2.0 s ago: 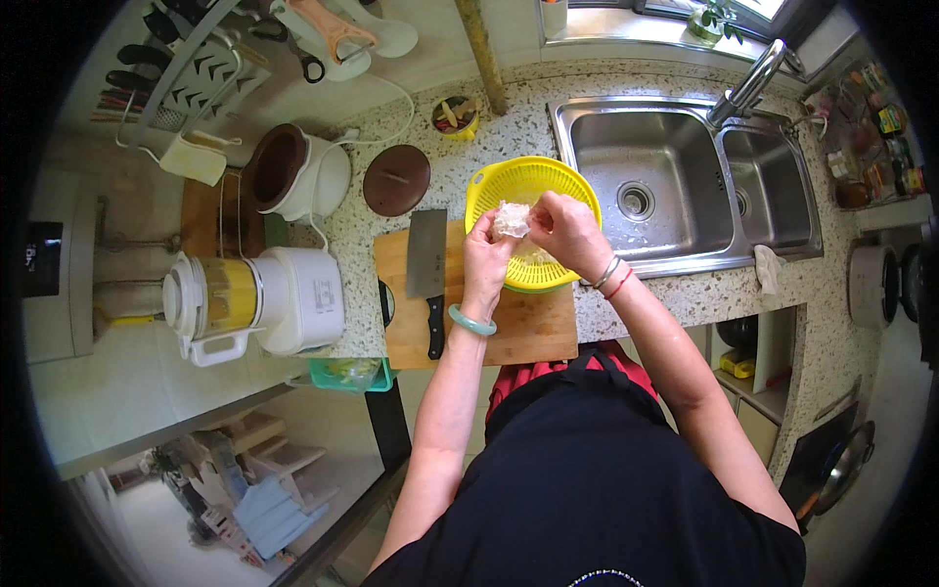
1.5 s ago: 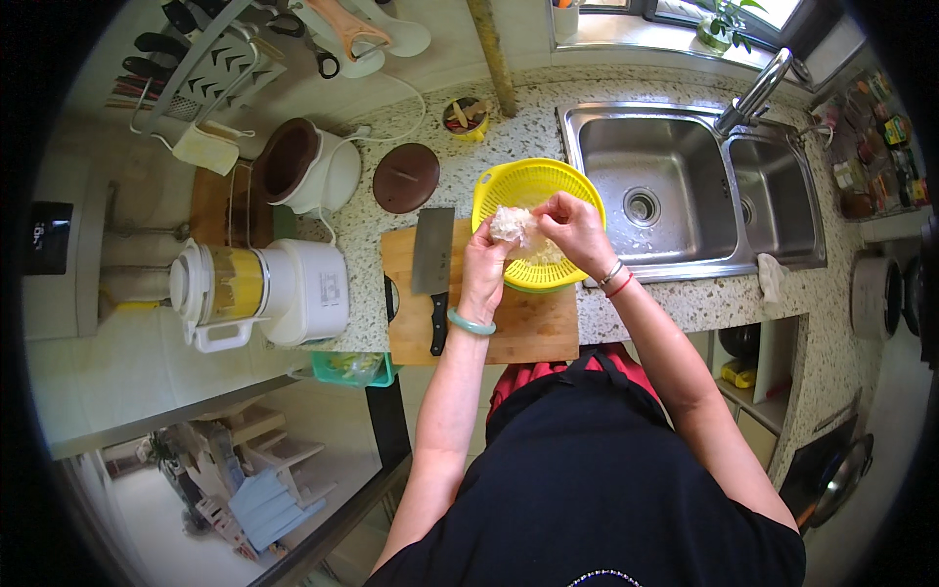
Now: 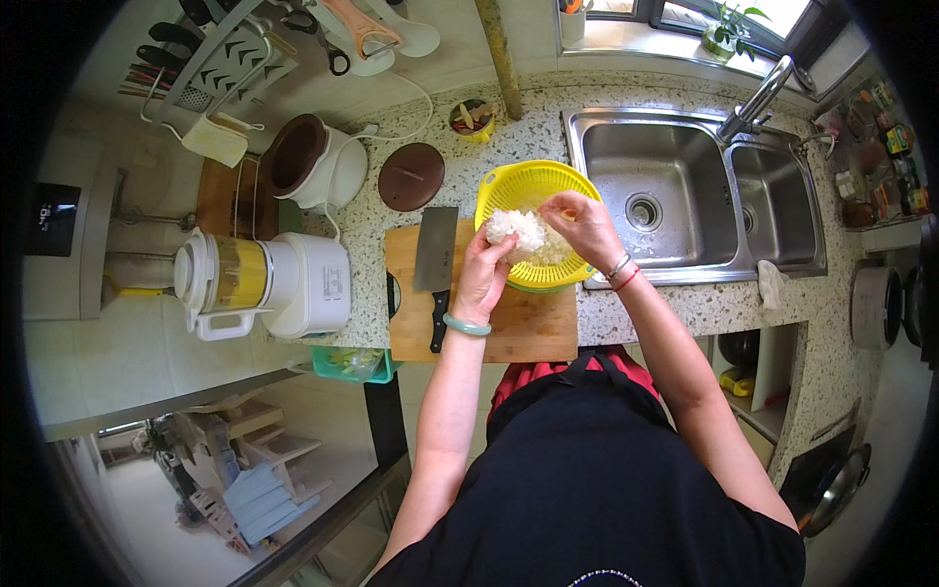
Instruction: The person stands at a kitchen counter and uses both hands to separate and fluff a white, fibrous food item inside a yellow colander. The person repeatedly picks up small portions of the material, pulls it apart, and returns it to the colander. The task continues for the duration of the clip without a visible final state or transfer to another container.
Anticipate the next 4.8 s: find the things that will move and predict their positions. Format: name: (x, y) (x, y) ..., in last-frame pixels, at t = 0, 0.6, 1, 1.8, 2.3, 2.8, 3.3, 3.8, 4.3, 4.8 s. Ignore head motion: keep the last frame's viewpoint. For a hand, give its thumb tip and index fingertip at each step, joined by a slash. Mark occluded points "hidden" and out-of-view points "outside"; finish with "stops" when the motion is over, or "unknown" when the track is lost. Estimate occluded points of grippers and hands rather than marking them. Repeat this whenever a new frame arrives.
right hand: (547, 214)/(549, 211) (541, 223)/(549, 219) (547, 215)/(553, 214) (543, 223)/(547, 218) (548, 213)/(551, 213) (543, 210)/(540, 205) (535, 224)/(543, 220) (540, 220)/(544, 218) (545, 200)/(544, 201) (529, 231)/(530, 220)

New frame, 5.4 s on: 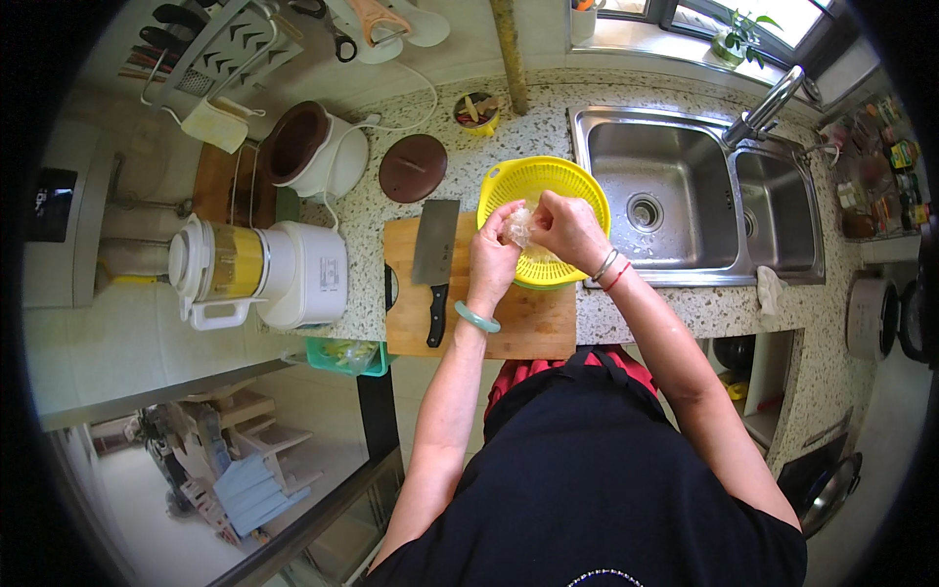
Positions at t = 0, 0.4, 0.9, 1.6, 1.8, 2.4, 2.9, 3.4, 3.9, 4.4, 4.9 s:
white frilly clump of snow fungus: (518, 226) (513, 229) (516, 222) (518, 218) (520, 219) (518, 220) (518, 212) (522, 211) (516, 209) (524, 204) (526, 203)
right hand: (535, 225)/(545, 220) (548, 207)/(548, 207) (543, 206)/(540, 206) (545, 213)/(552, 211) (546, 213)/(557, 214) (549, 194)/(550, 185) (539, 212)/(543, 206) (545, 212)/(551, 207) (557, 196)/(559, 194) (534, 217)/(545, 214) (541, 212)/(549, 211)

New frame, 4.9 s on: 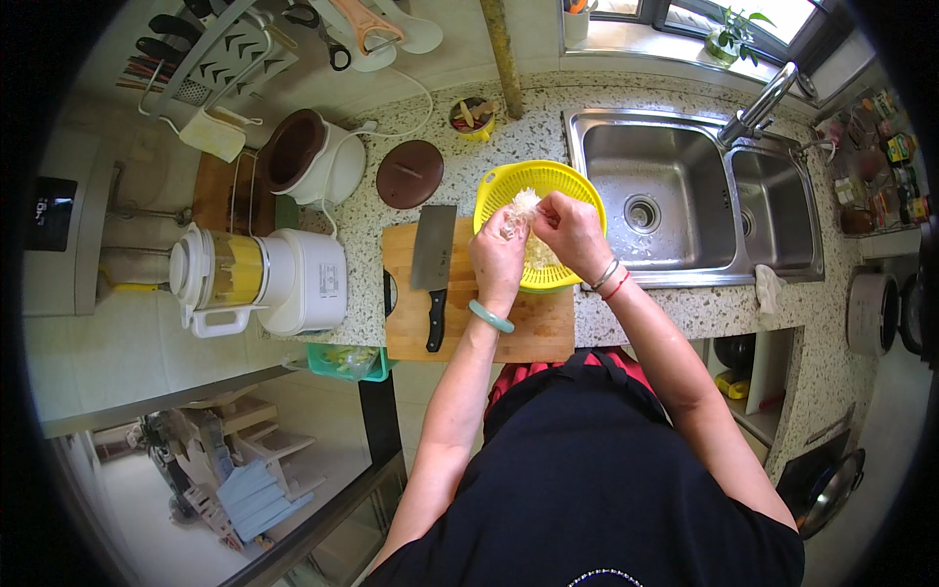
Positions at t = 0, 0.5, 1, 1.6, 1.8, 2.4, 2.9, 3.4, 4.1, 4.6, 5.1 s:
right hand: (537, 216)/(545, 214) (547, 209)/(542, 207) (563, 200)/(557, 201) (536, 216)/(543, 215) (540, 213)/(542, 214) (553, 206)/(554, 206) (538, 219)/(551, 216) (543, 220)/(541, 215) (557, 217)/(550, 219) (537, 219)/(544, 213) (552, 213)/(547, 213)

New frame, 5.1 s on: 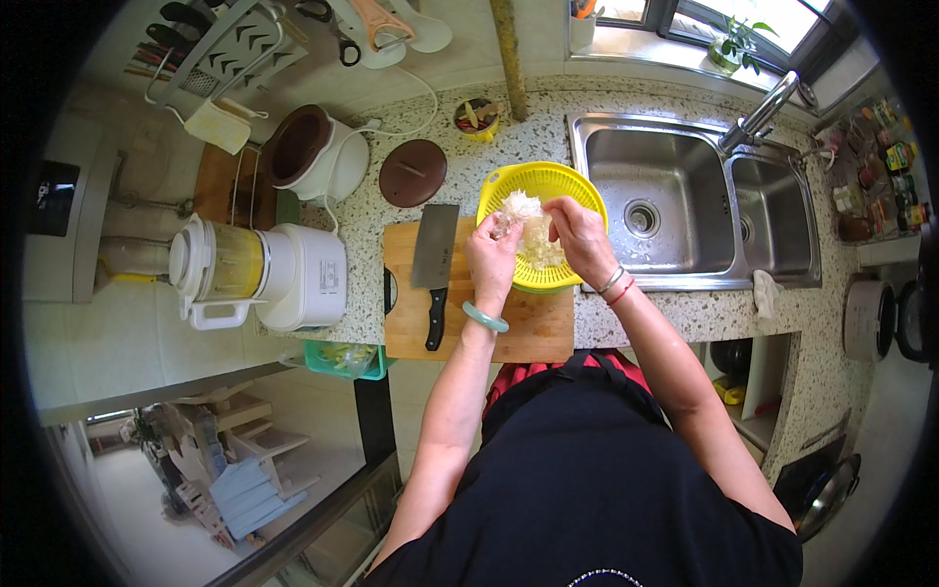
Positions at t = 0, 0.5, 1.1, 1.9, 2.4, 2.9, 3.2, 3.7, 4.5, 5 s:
right hand: (555, 213)/(550, 213) (562, 208)/(563, 208) (540, 224)/(544, 215) (573, 199)/(563, 198) (542, 218)/(549, 219) (539, 220)/(547, 217) (548, 217)/(550, 215) (543, 217)/(548, 212) (543, 212)/(551, 209) (533, 224)/(545, 225)

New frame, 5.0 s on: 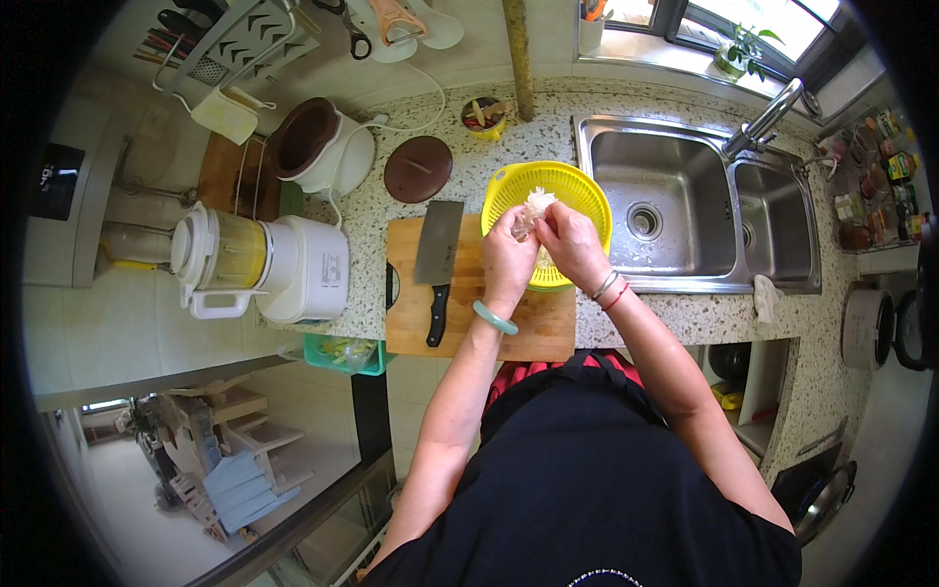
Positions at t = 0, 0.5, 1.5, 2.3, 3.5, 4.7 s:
white frilly clump of snow fungus: (534, 207) (530, 211) (531, 219) (531, 223) (526, 223) (620, 271)
left hand: (539, 223)/(532, 207) (531, 225)/(526, 210) (525, 228)/(527, 219) (542, 230)/(537, 220) (524, 225)/(522, 217) (610, 261)/(621, 252)
right hand: (537, 222)/(549, 224) (545, 222)/(546, 219) (559, 213)/(564, 214) (547, 226)/(551, 215) (566, 209)/(559, 201) (621, 325)/(624, 325)

